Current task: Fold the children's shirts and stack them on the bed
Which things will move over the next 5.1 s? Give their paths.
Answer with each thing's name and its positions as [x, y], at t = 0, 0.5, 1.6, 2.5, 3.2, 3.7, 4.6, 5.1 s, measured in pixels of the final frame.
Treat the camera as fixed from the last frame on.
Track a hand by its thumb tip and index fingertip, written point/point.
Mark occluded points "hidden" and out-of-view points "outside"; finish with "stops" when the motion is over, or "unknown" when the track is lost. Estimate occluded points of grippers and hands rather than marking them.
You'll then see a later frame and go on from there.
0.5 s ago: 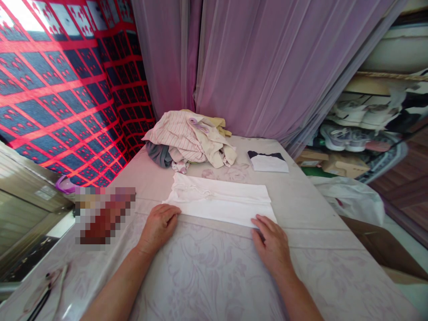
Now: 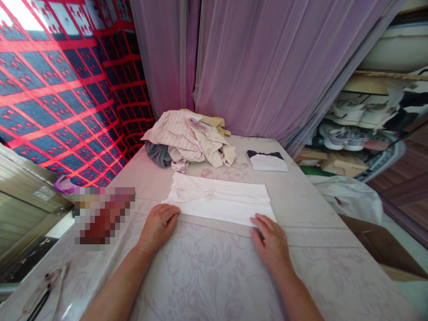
left hand: [175, 215]/[181, 214] [175, 215]/[181, 214] [175, 214]/[182, 208] [174, 214]/[181, 207] [163, 206]/[161, 199] [164, 208]/[163, 208] [166, 210]/[170, 201] [164, 206]/[161, 203]
right hand: [254, 228]/[251, 220] [254, 228]/[250, 220] [269, 218]/[264, 211] [262, 199]/[267, 203] [224, 197]/[220, 190] [182, 213]/[177, 205] [181, 203]/[179, 199] [199, 177]/[195, 177]

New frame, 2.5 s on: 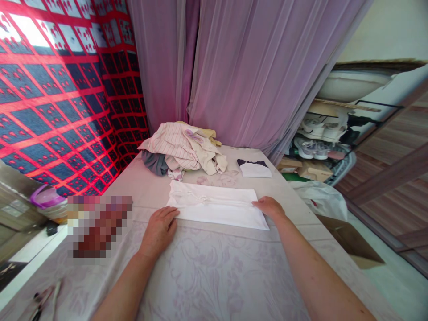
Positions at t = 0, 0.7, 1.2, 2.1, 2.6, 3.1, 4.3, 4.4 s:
white children's shirt: [215, 205] [215, 205] [215, 205] [215, 205] [215, 205] [218, 206] [270, 169] [289, 165]
left hand: [174, 221]/[180, 214] [162, 213]/[160, 206] [163, 215]/[161, 216] [165, 217]/[169, 208] [163, 213]/[159, 211] [165, 217]/[162, 219] [222, 118]/[211, 115] [233, 100]/[217, 99]
right hand: [253, 202]/[257, 206] [220, 202]/[216, 195] [182, 218]/[177, 211] [180, 209]/[178, 205] [196, 184]/[192, 185] [181, 189]/[180, 189] [264, 115]/[254, 113] [276, 103]/[264, 101]

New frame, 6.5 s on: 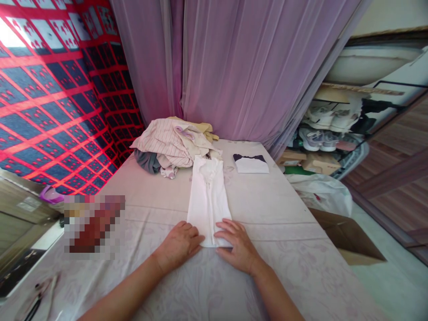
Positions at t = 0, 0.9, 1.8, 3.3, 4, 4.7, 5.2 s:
left hand: [200, 246]/[202, 243] [190, 239]/[199, 237] [195, 208]/[195, 207] [201, 230]/[200, 216] [186, 230]/[187, 229] [192, 203]/[191, 202] [189, 202]/[191, 202]
right hand: [219, 251]/[214, 238] [235, 239]/[223, 236] [226, 208]/[225, 198] [238, 213]/[231, 207] [242, 234]/[237, 234] [231, 209]/[228, 209] [229, 206]/[227, 211]

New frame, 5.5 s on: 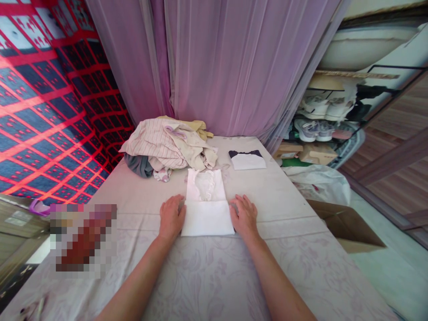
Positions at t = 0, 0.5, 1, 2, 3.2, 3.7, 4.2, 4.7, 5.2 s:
left hand: [182, 207]/[184, 198] [204, 224]/[201, 205] [224, 242]/[228, 230] [227, 235]/[231, 220] [224, 212]/[224, 202] [225, 215]/[224, 212] [221, 209]/[221, 207] [222, 207]/[217, 204] [223, 206]/[217, 202]
right hand: [233, 206]/[230, 202] [226, 213]/[220, 205] [236, 234]/[235, 234] [235, 233]/[233, 233] [236, 236]/[232, 237] [236, 235]/[232, 236] stops

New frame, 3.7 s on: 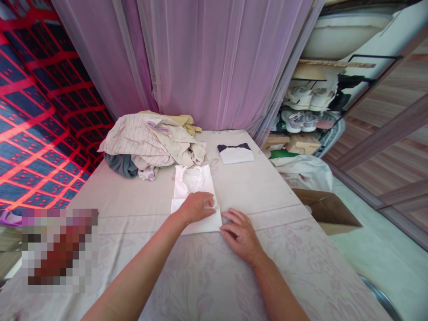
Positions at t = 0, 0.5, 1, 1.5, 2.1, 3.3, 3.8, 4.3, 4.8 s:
left hand: [213, 210]/[212, 207] [209, 204]/[209, 202] [210, 202]/[206, 199] [211, 201]/[206, 197] [210, 199]/[207, 194] [194, 225]/[193, 204] [195, 225]/[194, 205] [189, 229]/[186, 207] [190, 234]/[187, 208]
right hand: [225, 229]/[220, 230] [224, 229]/[220, 229] [225, 229]/[221, 229] [226, 229]/[220, 227] [226, 229]/[220, 227] [203, 217]/[202, 201] [200, 218]/[198, 200] [200, 219]/[198, 202] [205, 216]/[203, 204]

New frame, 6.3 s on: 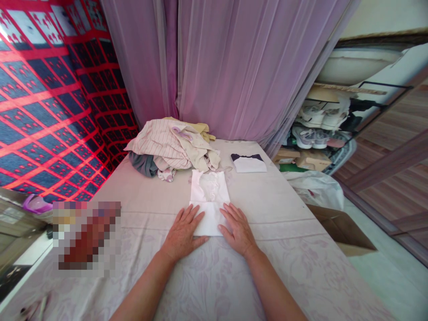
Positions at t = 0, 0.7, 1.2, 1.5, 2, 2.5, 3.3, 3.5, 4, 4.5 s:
white children's shirt: [209, 202] [210, 202] [211, 201] [212, 201] [214, 219] [212, 206] stops
left hand: [206, 239]/[204, 214] [204, 232]/[200, 230] [204, 240]/[203, 219] [195, 226]/[202, 213] [198, 242]/[206, 241] [196, 194]/[195, 195] [194, 193]/[190, 183] [203, 199]/[205, 189] [206, 207]/[205, 193] [189, 209]/[186, 195]
right hand: [221, 226]/[219, 211] [219, 238]/[216, 220] [230, 230]/[218, 216] [233, 227]/[221, 215] [249, 243]/[238, 243] [229, 189]/[227, 183] [225, 190]/[226, 180] [219, 192]/[218, 182] [213, 199]/[211, 190] [212, 206]/[210, 196]

